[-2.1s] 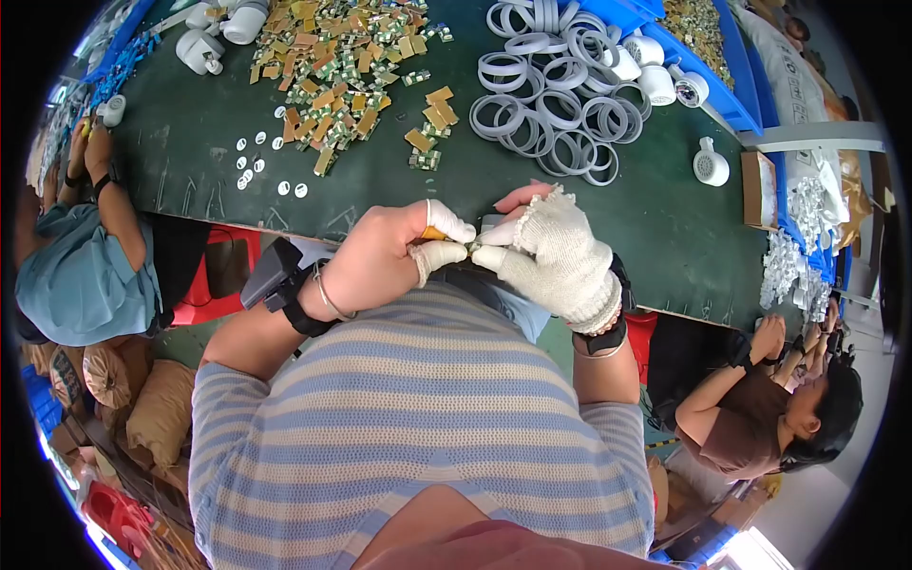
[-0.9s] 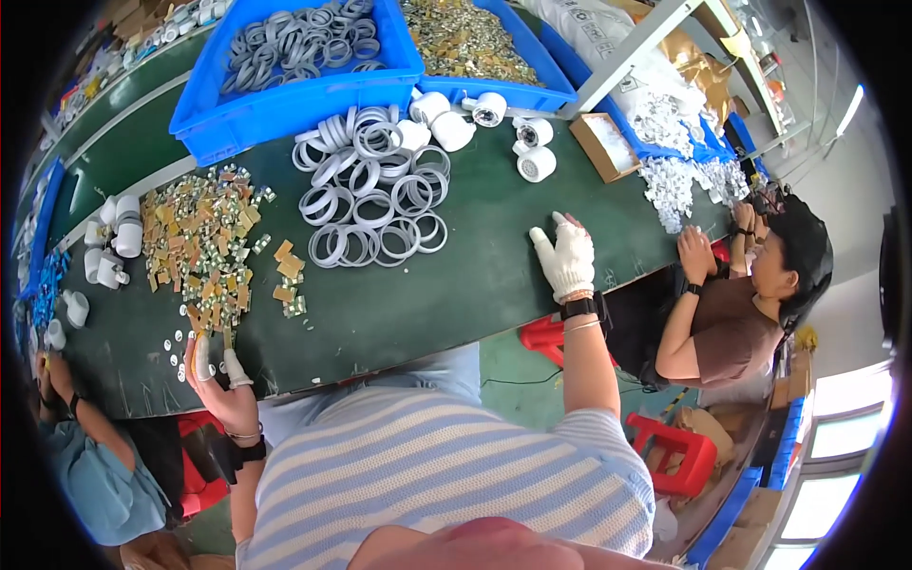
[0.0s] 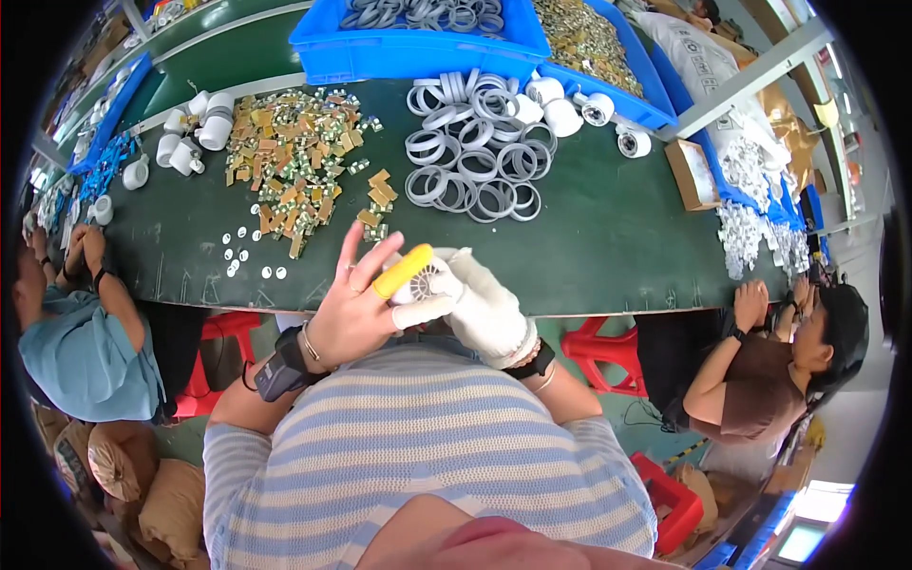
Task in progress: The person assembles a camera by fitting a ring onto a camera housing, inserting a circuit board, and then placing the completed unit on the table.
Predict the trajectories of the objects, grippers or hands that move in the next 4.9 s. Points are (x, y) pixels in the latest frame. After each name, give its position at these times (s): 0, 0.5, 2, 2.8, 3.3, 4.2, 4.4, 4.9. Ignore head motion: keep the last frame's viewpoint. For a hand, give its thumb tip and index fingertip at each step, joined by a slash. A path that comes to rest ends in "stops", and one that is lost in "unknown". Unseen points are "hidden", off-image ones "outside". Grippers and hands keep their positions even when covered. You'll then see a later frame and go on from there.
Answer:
white camera housing: (420, 282) (382, 263) (393, 269) (393, 228) (398, 235) (436, 281) (493, 262) (495, 254)
gray plastic ring: (494, 198) (497, 201) (434, 251) (396, 240) (385, 243) (427, 273) (488, 255) (489, 241)
left hand: (398, 310)/(436, 298) (389, 282)/(374, 226) (375, 289)/(415, 248) (371, 261)/(386, 197) (419, 309)/(379, 200) (444, 337)/(447, 267) (362, 248)/(365, 229) (363, 254)/(372, 235)
right hand: (437, 277)/(420, 260) (497, 226)/(496, 202) (467, 284)/(457, 272) (438, 273)/(441, 252) (436, 278)/(444, 254) (435, 276)/(440, 260) (494, 242)/(510, 238) (477, 289)/(474, 273)

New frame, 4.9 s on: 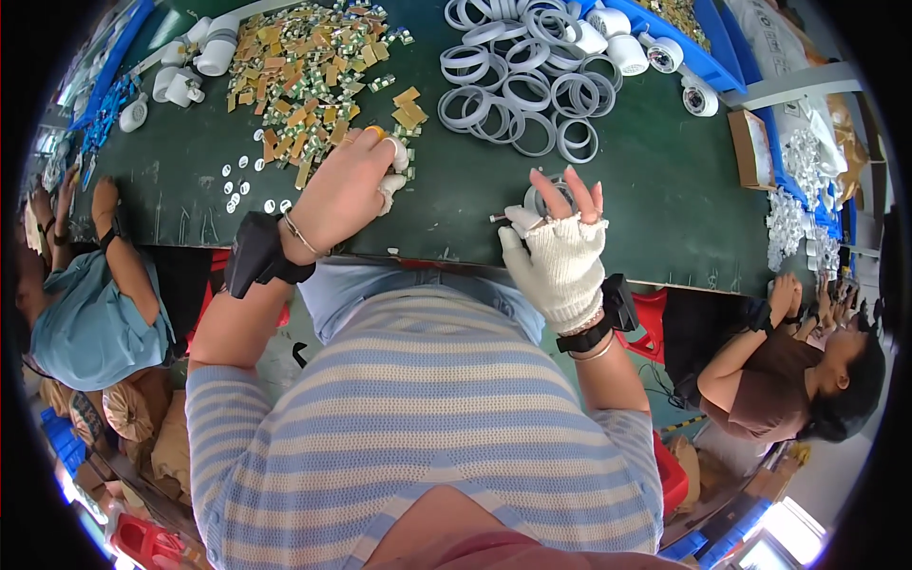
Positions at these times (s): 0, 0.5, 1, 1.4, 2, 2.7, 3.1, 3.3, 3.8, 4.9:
white camera housing: (546, 204) (484, 243) (478, 233) (478, 236) (468, 230) (139, 131) stops
white camera housing: hidden hidden hidden hidden (755, 188) (755, 188) (732, 154) (754, 183) (371, 200) (409, 278)
gray plastic ring: (550, 197) (503, 209) (452, 223) (453, 220) (429, 217) (103, 118) stops
gray plastic ring: (533, 134) (533, 134) (533, 134) (533, 134) (533, 134) (533, 134) (533, 134) (533, 134) (533, 134) (483, 266)
small circuit board: (406, 165) (441, 224) (443, 235) (444, 240) (428, 234) (184, 183) (115, 174) stops
left hand: (382, 184)/(393, 163) (437, 242)/(447, 213) (441, 248)/(447, 222) (442, 254)/(444, 228) (422, 242)/(423, 219) (307, 196)/(273, 149) (329, 198)/(314, 164) (336, 205)/(322, 166) (379, 230)/(350, 153) (417, 296)/(462, 245)
right hand: (514, 235)/(514, 218) (478, 234)/(482, 228) (474, 247)/(479, 237) (471, 250)/(473, 236) (460, 256)/(461, 219) (668, 143)/(683, 134) (701, 138)/(724, 145) (708, 162)/(718, 151) (478, 263)/(456, 219) (516, 280)/(511, 252)

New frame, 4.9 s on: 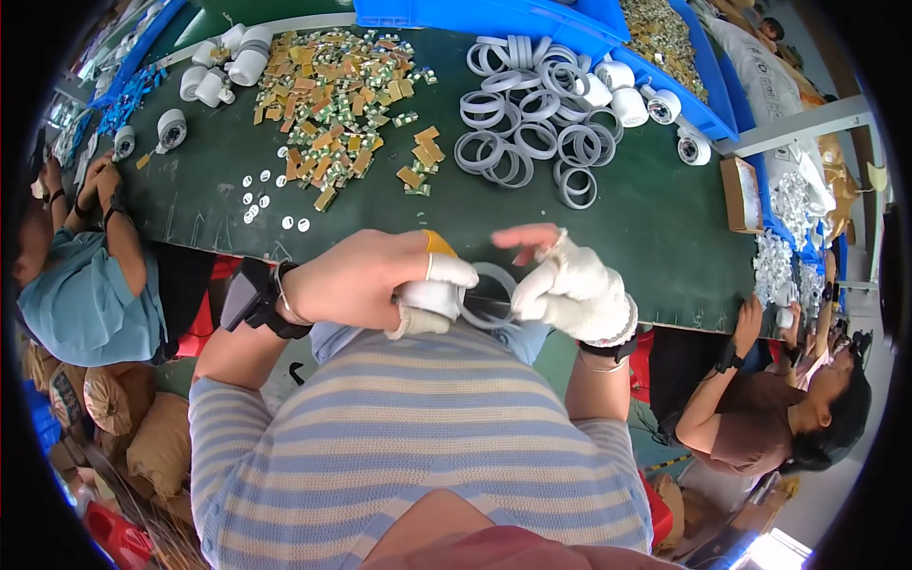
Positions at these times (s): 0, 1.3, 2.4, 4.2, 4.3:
white camera housing: (432, 296) (375, 211) (462, 277) (434, 226) (434, 225)
gray plastic ring: (577, 187) (579, 186) (508, 276) (453, 256) (453, 253)
left hand: (426, 318)/(471, 275) (382, 228)/(353, 182) (427, 295)/(474, 274) (457, 299)/(432, 181) (457, 298)/(431, 181)
right hand: (518, 309)/(515, 284) (564, 210)/(578, 193) (528, 244)/(522, 234) (477, 280)/(488, 251) (476, 280)/(488, 251)

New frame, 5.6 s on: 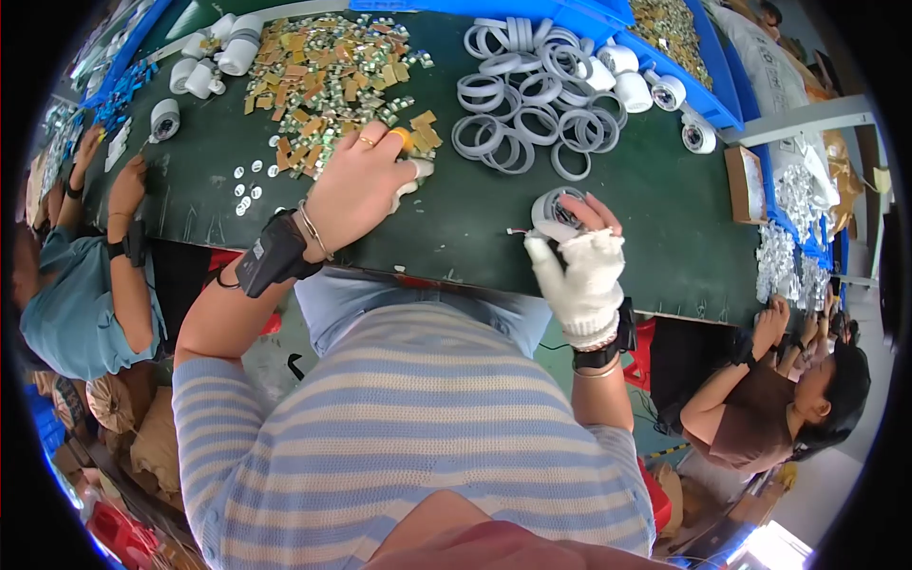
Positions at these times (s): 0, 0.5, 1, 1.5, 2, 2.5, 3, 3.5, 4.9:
white camera housing: (559, 214) (547, 209) (495, 277) (498, 274) (499, 271) (303, 182) (198, 139) (139, 115) (139, 115)
white camera housing: hidden hidden hidden hidden (713, 181) (713, 181) (713, 181) (703, 184) (443, 266)
gray plastic ring: (561, 208) (550, 198) hidden hidden hidden hidden (199, 145) hidden hidden
gray plastic ring: hidden hidden (509, 153) (509, 153) (509, 153) (509, 153) (509, 153) (509, 153) (482, 242)
small circuit board: (406, 154) (430, 196) (463, 252) (463, 264) (463, 267) (444, 269) hidden hidden hidden
left hand: (394, 186)/(415, 171) (431, 215)/(435, 192) (457, 267)/(464, 236) (454, 277)/(459, 255) (453, 280)/(461, 259) (451, 281)/(458, 265) (185, 153)/(161, 122) (381, 237)/(373, 191) (417, 295)/(458, 254)
right hand: (540, 244)/(545, 226) (526, 235)/(533, 236) (488, 265)/(491, 256) (489, 273)/(491, 265) (486, 277)/(491, 270) (472, 277)/(478, 266) (495, 245)/(492, 226) (707, 180)/(719, 180) (511, 237)/(496, 224)

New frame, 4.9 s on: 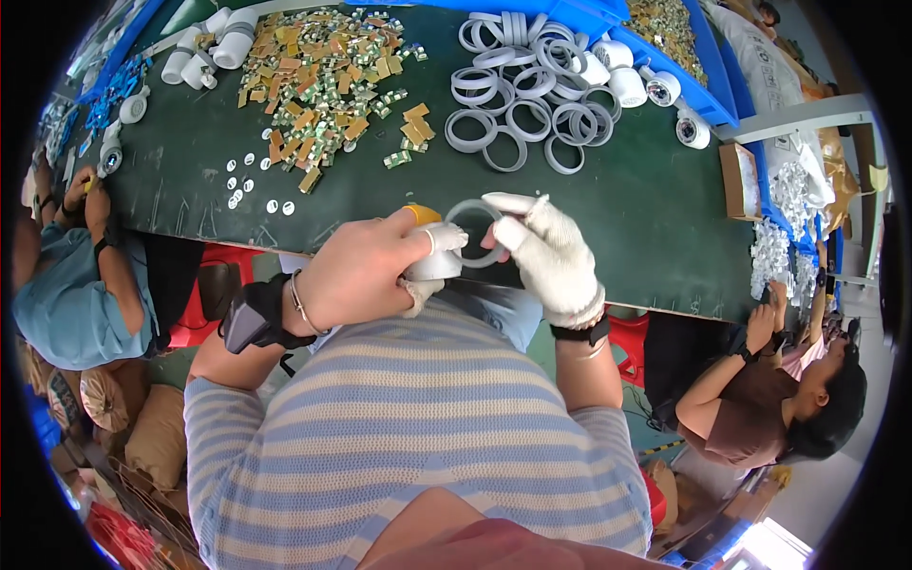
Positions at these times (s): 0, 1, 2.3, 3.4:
white camera housing: (435, 256) (438, 196) (442, 229) (540, 203)
gray plastic ring: (475, 232) (453, 231) (452, 243) (545, 196)
left hand: (409, 286)/(450, 244) (410, 235)/(426, 166) (444, 285)/(437, 186) (379, 176)/(388, 155)
right hand: (504, 228)/(489, 214) (488, 252)/(478, 221) (482, 235)/(491, 192) (503, 234)/(512, 220)

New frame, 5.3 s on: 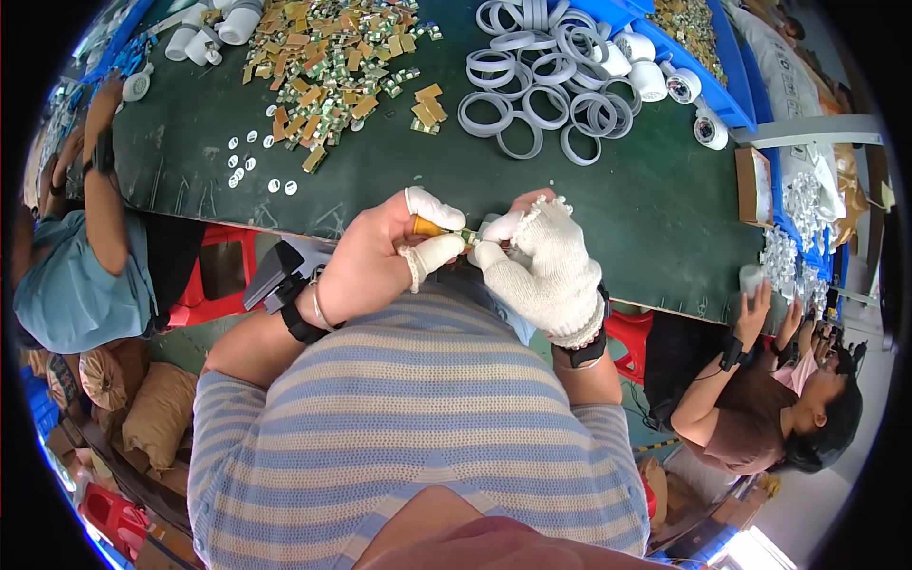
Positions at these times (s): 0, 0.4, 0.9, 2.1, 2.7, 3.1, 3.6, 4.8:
white camera housing: (499, 242) (495, 247) (493, 237) (144, 89) stops
white camera housing: (751, 279) (751, 279) (751, 279) (751, 279) (620, 187) (394, 208) (403, 252) (379, 159)
gray plastic ring: (493, 227) (487, 232) (485, 223) hidden (145, 95) stops
gray plastic ring: (519, 135) (519, 135) (519, 135) (519, 135) (519, 135) (521, 138) (489, 251) (485, 217)
left hand: (449, 247)/(451, 222) (456, 263)/(463, 235) (454, 258)/(458, 234) (221, 113)/(198, 74) (420, 240)/(468, 213) (411, 232)/(388, 143) (396, 282)/(453, 212) (391, 169)/(426, 130)
right hand: (489, 250)/(493, 244) (490, 259)/(492, 253) (488, 255)/(491, 244) (680, 144)/(686, 139) (615, 204)/(621, 172) (506, 169)/(516, 150) (526, 236)/(512, 247) (508, 239)/(515, 208)

